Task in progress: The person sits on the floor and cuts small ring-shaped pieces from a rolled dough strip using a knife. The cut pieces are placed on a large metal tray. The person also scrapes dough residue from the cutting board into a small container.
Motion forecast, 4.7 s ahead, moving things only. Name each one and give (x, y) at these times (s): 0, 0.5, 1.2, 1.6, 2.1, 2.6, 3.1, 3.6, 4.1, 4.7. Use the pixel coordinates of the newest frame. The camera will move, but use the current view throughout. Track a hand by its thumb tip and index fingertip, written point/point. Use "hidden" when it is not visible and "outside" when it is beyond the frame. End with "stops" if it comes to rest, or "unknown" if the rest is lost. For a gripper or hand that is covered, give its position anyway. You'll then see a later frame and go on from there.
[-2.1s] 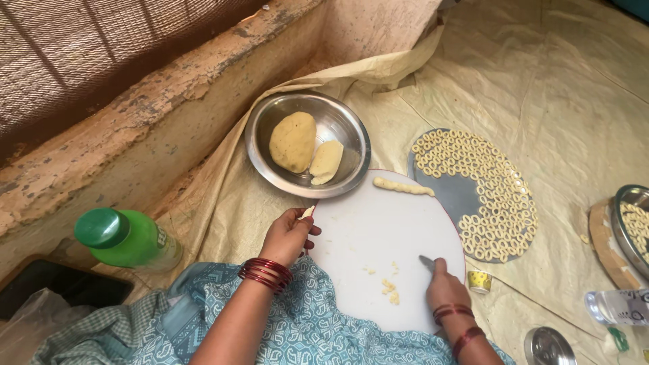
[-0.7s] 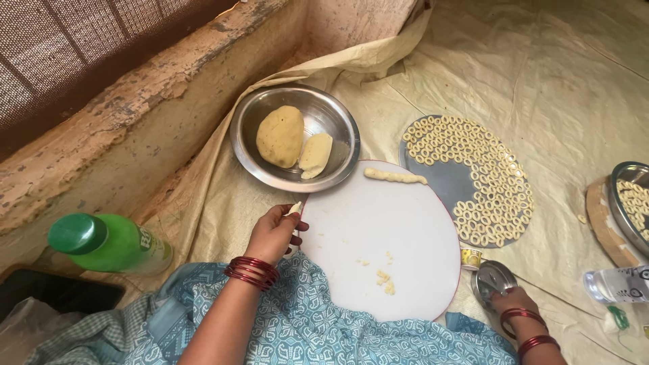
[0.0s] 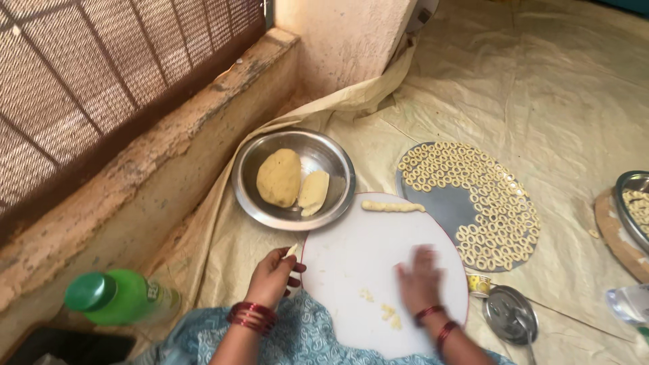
thin smooth dough strip: (291, 251) (292, 251) (295, 250) (293, 248) (293, 249) (295, 248) (295, 247) (296, 247) (295, 248) (289, 269)
dough crumbs: (390, 315) (390, 315) (380, 313) (365, 300) (365, 274) (364, 250) (362, 257) (360, 265) (358, 273) (358, 273)
left hand: (291, 258)/(293, 250) (293, 256)/(293, 251) (294, 255)/(295, 250) (294, 253)/(295, 248) (293, 254)/(294, 248) (294, 253)/(295, 246) (294, 254)/(295, 245) (295, 252)/(297, 246) (295, 253)/(295, 246) (289, 242)/(296, 244)
right hand: (398, 266)/(423, 245) (374, 252)/(389, 221) (383, 331)/(387, 288) (386, 354)/(358, 344) (350, 319)/(338, 285) (334, 310)/(322, 279) (318, 244)/(336, 217) (339, 266)/(365, 244) (360, 285)/(392, 261) (387, 237)/(414, 218)

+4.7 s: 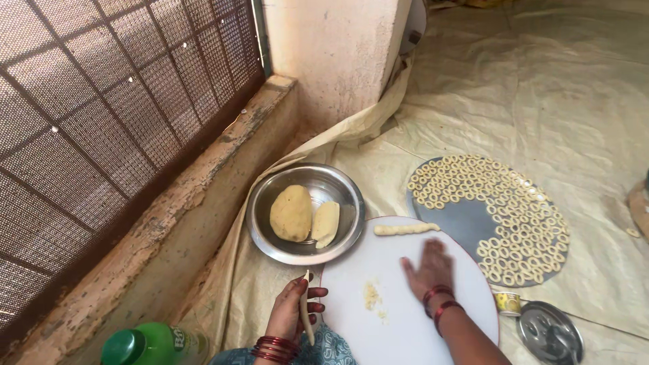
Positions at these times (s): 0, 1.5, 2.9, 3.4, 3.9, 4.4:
metal spoon: (575, 352) (575, 352) (566, 347) (591, 321) (389, 288) (435, 281)
small shallow steel dish: (550, 334) (550, 334) (549, 337) (576, 309) (362, 302) (318, 302)
thin smooth dough strip: (305, 307) (299, 309) (287, 313) (283, 307) (304, 307) (276, 291)
left hand: (301, 280)/(310, 280) (298, 281)/(305, 279) (288, 286)/(292, 286) (296, 290)/(296, 291) (320, 292)/(321, 298) (300, 285)/(290, 297)
right hand: (404, 261)/(429, 239) (335, 323)/(337, 284) (571, 327)/(596, 331) (551, 309)/(586, 313) (393, 299)/(397, 282) (440, 297)/(442, 282)

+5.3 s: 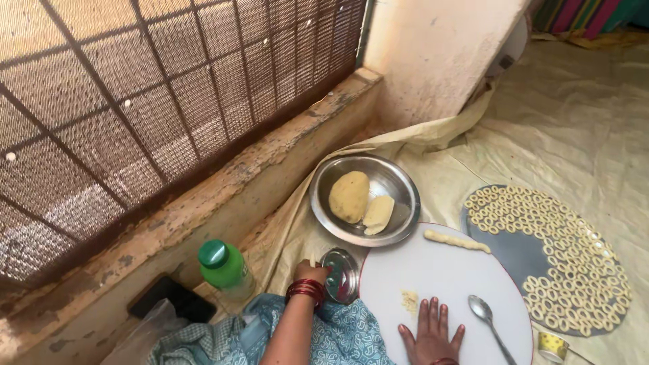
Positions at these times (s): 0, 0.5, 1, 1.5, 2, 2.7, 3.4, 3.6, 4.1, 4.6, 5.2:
dough crumbs: (410, 301) (410, 301) (410, 301) hidden hidden hidden (352, 284) stops
left hand: (331, 269)/(320, 267) (326, 268)/(318, 269) (325, 266)/(317, 266) (320, 268)/(316, 269) (320, 265)/(315, 265) stops
right hand: (402, 326)/(426, 302) (399, 302)/(398, 281) (425, 324)/(430, 285) (415, 323)/(401, 305) (413, 308)/(410, 303) (347, 273)/(347, 269) (408, 340)/(414, 314) (381, 315)/(404, 297) (396, 279)/(421, 269) (350, 280)/(360, 261) (360, 274)/(374, 256)

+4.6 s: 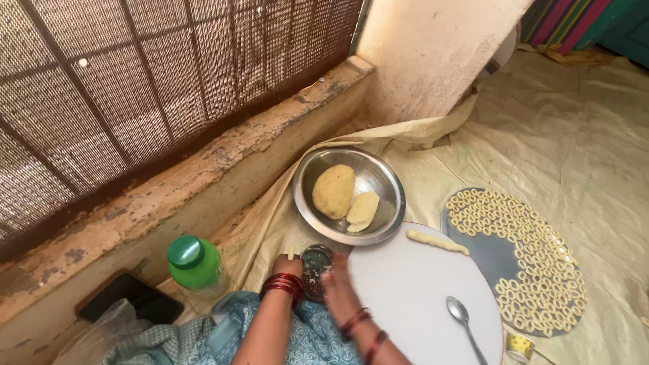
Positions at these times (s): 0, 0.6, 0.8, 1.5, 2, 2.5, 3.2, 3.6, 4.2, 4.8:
small shallow steel dish: (316, 273) (320, 269) (319, 270) (323, 273) (314, 270) (339, 270) outside outside outside outside
thin smooth dough strip: (290, 257) (291, 255) (292, 255) (293, 256) (286, 253) (281, 251) (335, 313) (389, 324) outside outside
left hand: (297, 256)/(295, 259) (300, 257)/(299, 259) (301, 256)/(297, 258) (301, 258)/(299, 260) (296, 256)/(293, 256) (290, 256)/(289, 256) (312, 264)/(324, 267) (362, 280)/(372, 287) (389, 347)/(384, 334) outside
right hand: (328, 277)/(338, 257) (338, 271)/(352, 252) (328, 270)/(329, 257) (358, 324)/(380, 303) (318, 262)/(315, 252) (330, 305)/(333, 290) outside outside/(534, 362) (549, 350)/(512, 345) (588, 344)/(583, 341)

